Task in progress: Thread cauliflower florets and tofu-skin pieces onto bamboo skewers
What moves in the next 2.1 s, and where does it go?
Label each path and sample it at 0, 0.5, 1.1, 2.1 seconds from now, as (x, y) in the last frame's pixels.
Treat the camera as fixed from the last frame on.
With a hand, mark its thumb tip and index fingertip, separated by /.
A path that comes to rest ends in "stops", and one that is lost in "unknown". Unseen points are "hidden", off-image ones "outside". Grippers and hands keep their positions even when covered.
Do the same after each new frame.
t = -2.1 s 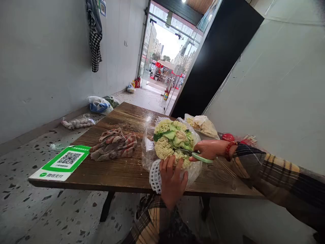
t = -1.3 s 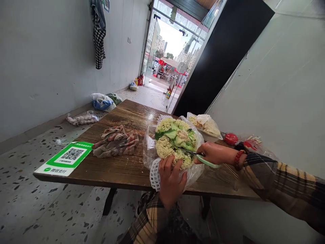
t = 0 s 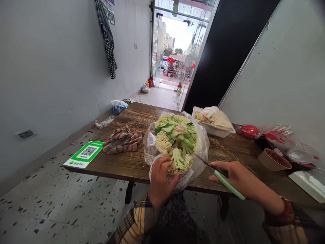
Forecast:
knife with pale green handle: (217, 173) (217, 161) (218, 156) (214, 145)
large cauliflower floret: (180, 161) (182, 162) (169, 156) (146, 138)
left hand: (178, 171)/(174, 166) (178, 164)/(177, 159) (165, 157)/(159, 150) (143, 135)/(137, 135)
right hand: (209, 176)/(208, 171) (209, 162)/(206, 156) (212, 157)/(208, 151) (209, 149)/(213, 143)

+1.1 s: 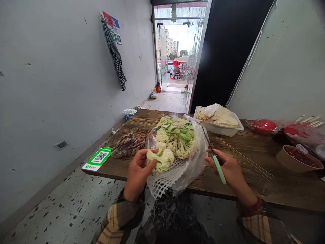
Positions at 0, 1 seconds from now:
knife with pale green handle: (214, 157) (216, 146)
large cauliflower floret: (161, 159) (146, 142)
left hand: (157, 159)/(153, 153) (143, 140)/(138, 140)
right hand: (206, 159)/(206, 152) (210, 149)/(216, 143)

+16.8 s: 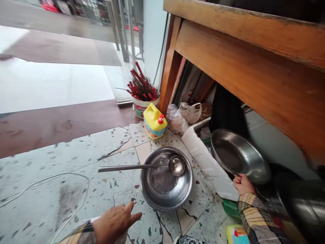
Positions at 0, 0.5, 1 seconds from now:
shallow steel basin: (239, 156) (194, 163) (100, 142)
right hand: (239, 167)/(236, 169) (219, 191)/(227, 201) (126, 148)/(124, 151)

